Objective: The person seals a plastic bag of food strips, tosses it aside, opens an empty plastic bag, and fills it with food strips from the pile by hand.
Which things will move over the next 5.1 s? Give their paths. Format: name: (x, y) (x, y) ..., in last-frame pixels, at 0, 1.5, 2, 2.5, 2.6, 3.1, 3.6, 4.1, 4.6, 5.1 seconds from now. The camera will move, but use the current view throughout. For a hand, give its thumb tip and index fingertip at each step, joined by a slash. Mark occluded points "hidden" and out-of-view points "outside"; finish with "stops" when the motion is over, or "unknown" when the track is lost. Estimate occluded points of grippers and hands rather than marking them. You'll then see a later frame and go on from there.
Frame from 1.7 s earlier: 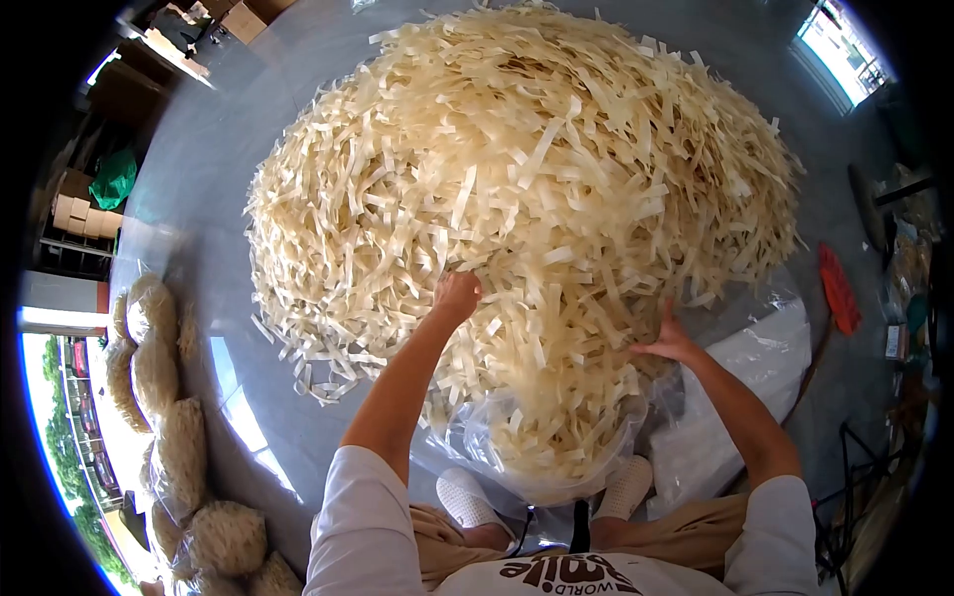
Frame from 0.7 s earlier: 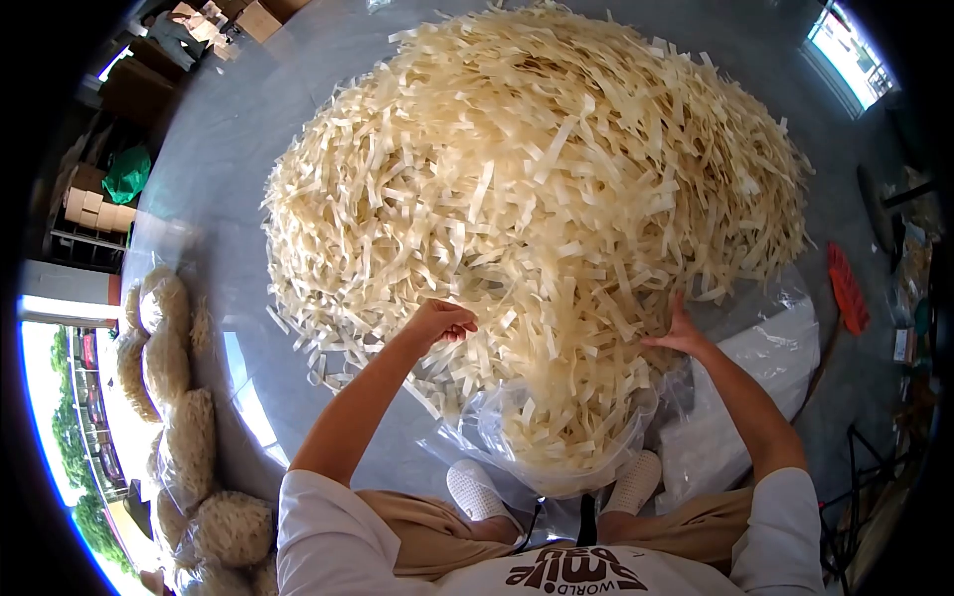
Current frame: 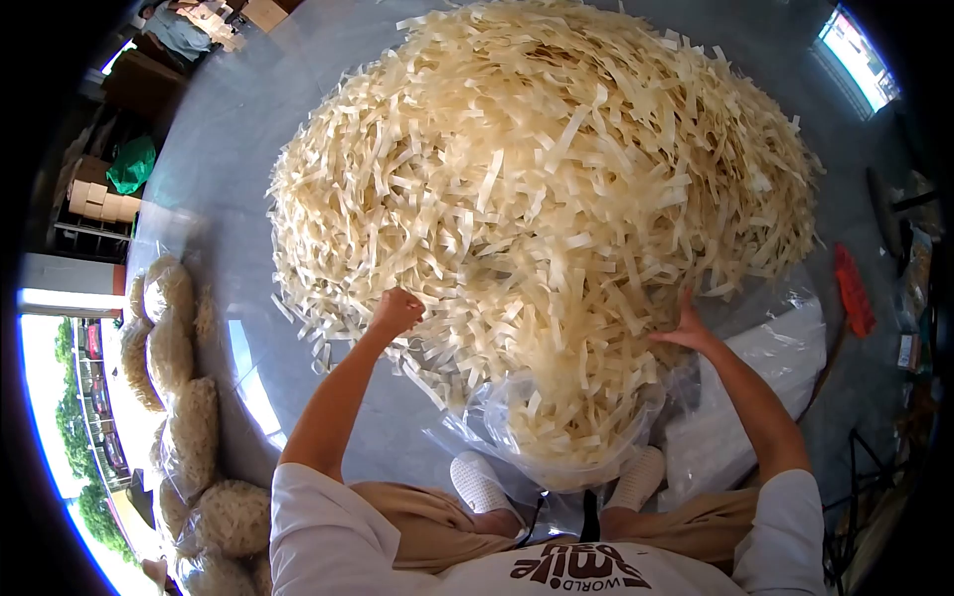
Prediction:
clear plastic bag: (563, 435) (563, 435) (563, 435) (563, 435) (567, 451) (561, 448) (549, 443) (553, 422) (568, 394) (557, 380)
bunch of pale food strips: hidden (602, 305) (598, 380) (570, 384) (567, 388) (566, 405) hidden hidden hidden hidden
left hand: (422, 310)/(422, 311) (591, 345)/(588, 255) (569, 433)/(585, 362) (517, 411)/(493, 399) (510, 417)/(497, 411) (491, 374)/(487, 382) (465, 373)/(459, 376) (440, 346)/(435, 355) (459, 311)/(456, 334) (517, 323)/(512, 276)
right hand: (651, 337)/(689, 284) (611, 305)/(608, 272) (611, 373)/(599, 344) (599, 384)/(584, 356) (596, 389)/(580, 366) (544, 467)/(533, 450) (541, 437)/(527, 419) (634, 434)/(649, 418) (629, 303)/(622, 250) (609, 233)/(588, 177)

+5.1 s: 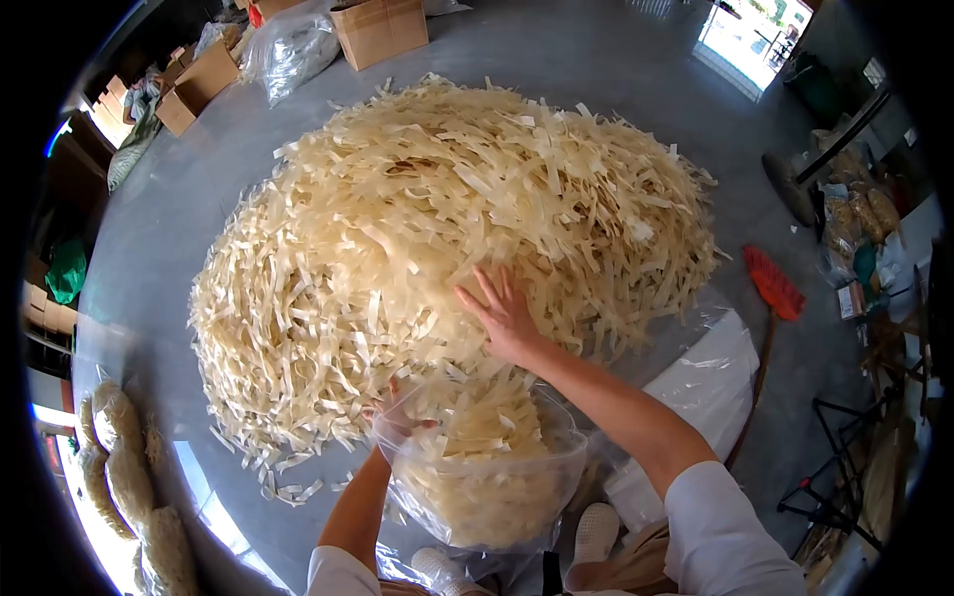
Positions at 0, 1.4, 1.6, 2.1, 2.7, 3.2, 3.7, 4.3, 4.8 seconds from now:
right hand: (494, 331)/(460, 285) (519, 157)/(538, 143) (515, 167)/(530, 147) (521, 318)/(501, 265) (617, 187)/(635, 178) (580, 196)/(599, 180) (641, 256)/(639, 244) (607, 295)/(608, 289) (666, 298)/(665, 298)

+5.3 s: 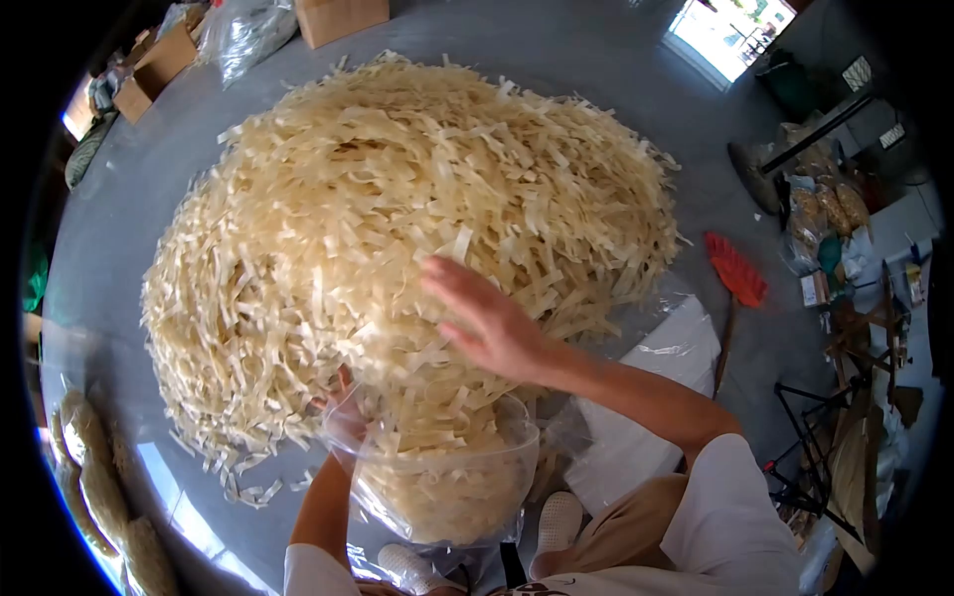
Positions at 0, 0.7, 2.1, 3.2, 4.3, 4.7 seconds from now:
clear plastic bag: hidden hidden (433, 486) (416, 527) (420, 515) (412, 509)
bunch of pale food strips: hidden hidden hidden (378, 363) (415, 493) hidden
right hand: (449, 324)/(430, 273) (568, 187)/(578, 180) (560, 321)/(580, 295) (393, 392)/(410, 322) (464, 544)/(444, 525) (433, 520)/(394, 518)

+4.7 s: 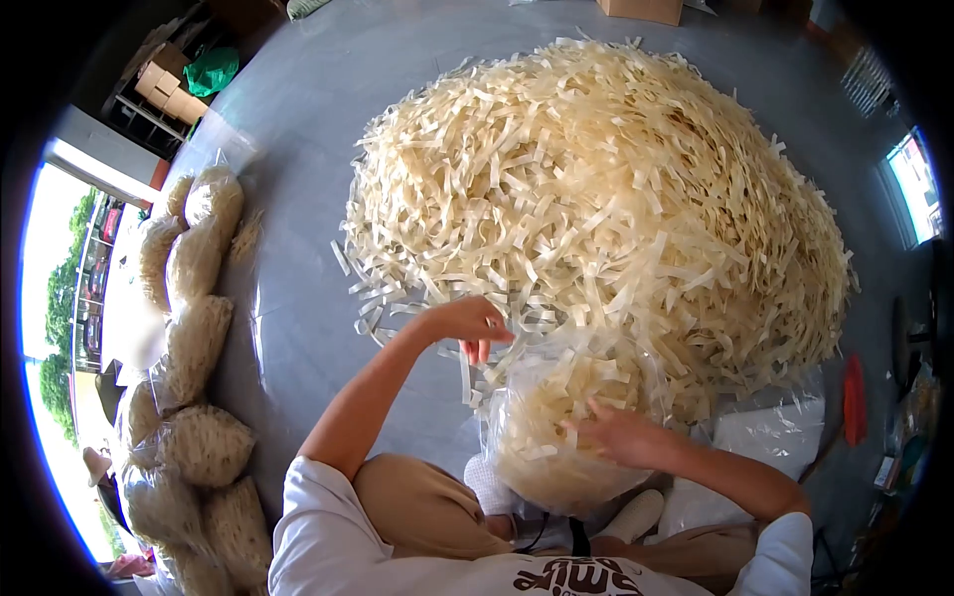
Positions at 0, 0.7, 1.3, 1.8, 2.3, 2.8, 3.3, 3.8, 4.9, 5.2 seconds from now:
bunch of pale food strips: hidden hidden hidden hidden hidden hidden hidden (590, 288) (639, 359) (599, 404)
left hand: (510, 339)/(495, 345) (432, 216)/(428, 213) (279, 300)/(276, 316) (442, 251)/(429, 243) (439, 209)/(410, 198) (563, 338)/(575, 299) (373, 270)/(357, 276) (528, 281)/(490, 234) (632, 402)/(616, 318) (569, 395)/(567, 377)
right hand: (599, 441)/(568, 421) (688, 433)/(685, 400) (674, 406)/(667, 375) (675, 407)/(671, 377) (702, 431)/(702, 399) (685, 424)/(684, 394) (698, 428)/(699, 399) (639, 317)/(672, 273) (642, 385)/(637, 364) (618, 435)/(613, 395)

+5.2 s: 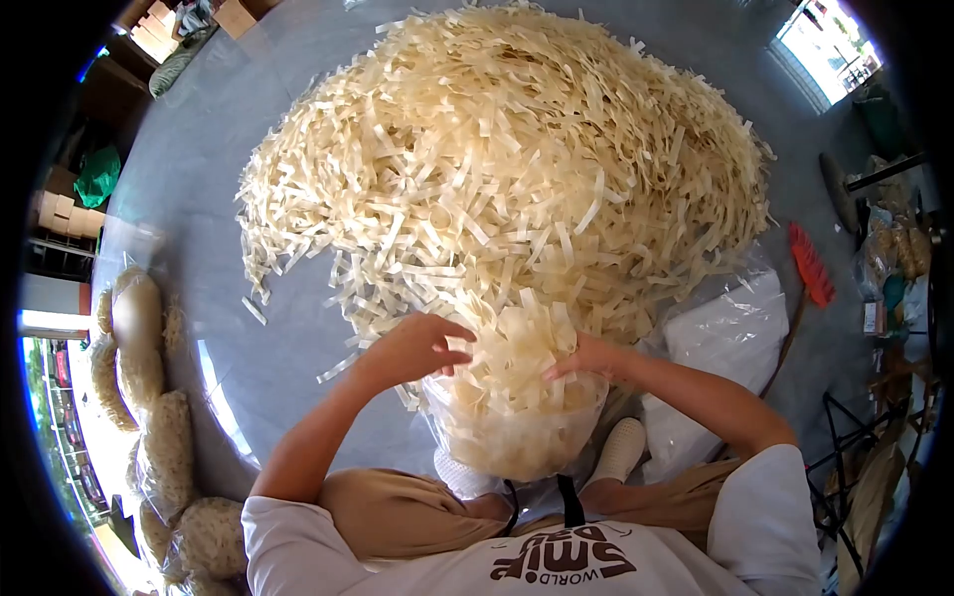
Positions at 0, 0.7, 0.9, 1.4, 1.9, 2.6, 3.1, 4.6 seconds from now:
clear plastic bag: (516, 417) (502, 404) (509, 398) stops
bunch of pale food strips: (519, 358) (500, 377) hidden hidden hidden hidden hidden hidden
bunch of pale food strips: hidden hidden hidden hidden (523, 274) (538, 278) (508, 375) hidden
left hand: (468, 361)/(467, 344) (419, 352)/(428, 349) (426, 326)/(431, 313) (394, 358)/(338, 338) (495, 292)/(491, 240) (498, 295)/(525, 238) (466, 349)/(467, 329) (384, 322)/(334, 311)
right hand: (548, 382)/(532, 344) (525, 457)/(492, 401) (542, 393)/(524, 347) (608, 298)/(632, 279) (555, 285)/(573, 263) (541, 298)/(530, 279) (564, 414)/(547, 396) (437, 295)/(416, 256)

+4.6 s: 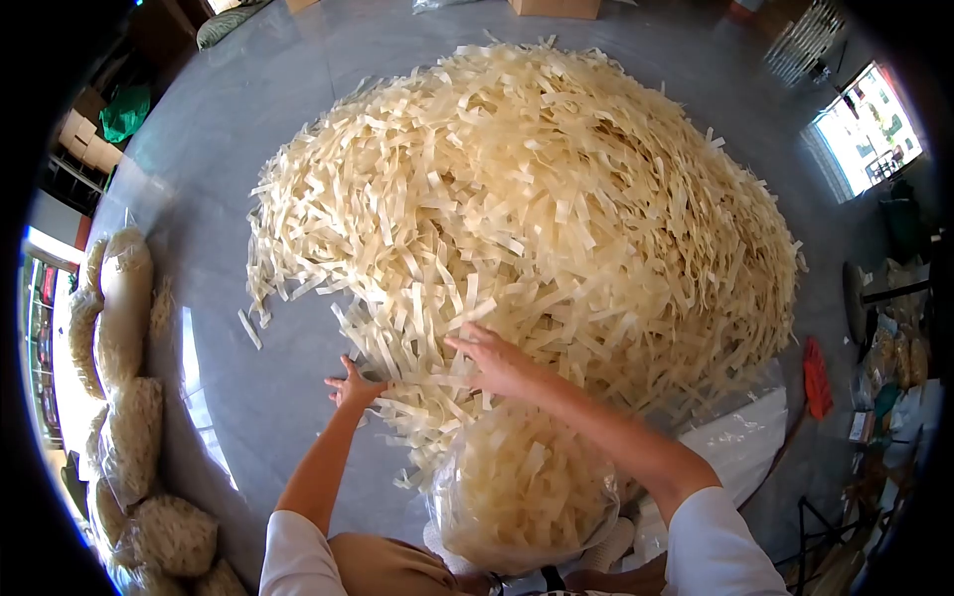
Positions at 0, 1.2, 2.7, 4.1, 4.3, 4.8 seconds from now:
clear plastic bag: (522, 489) (522, 489) (522, 489) (522, 489) (522, 489) (496, 511)
bunch of pale food strips: hidden hidden (542, 330) (545, 451) (533, 494) (517, 482)
left hand: (395, 385)/(340, 357) (379, 384)/(338, 357) (500, 361)/(486, 322) (530, 516)/(503, 483) (530, 572)/(486, 553) (472, 517)/(459, 513)
right hand: (467, 385)/(451, 337) (595, 261)/(601, 209) (582, 358)/(608, 321) (576, 496)/(573, 445) (560, 523)/(558, 471) (553, 522)/(549, 471)

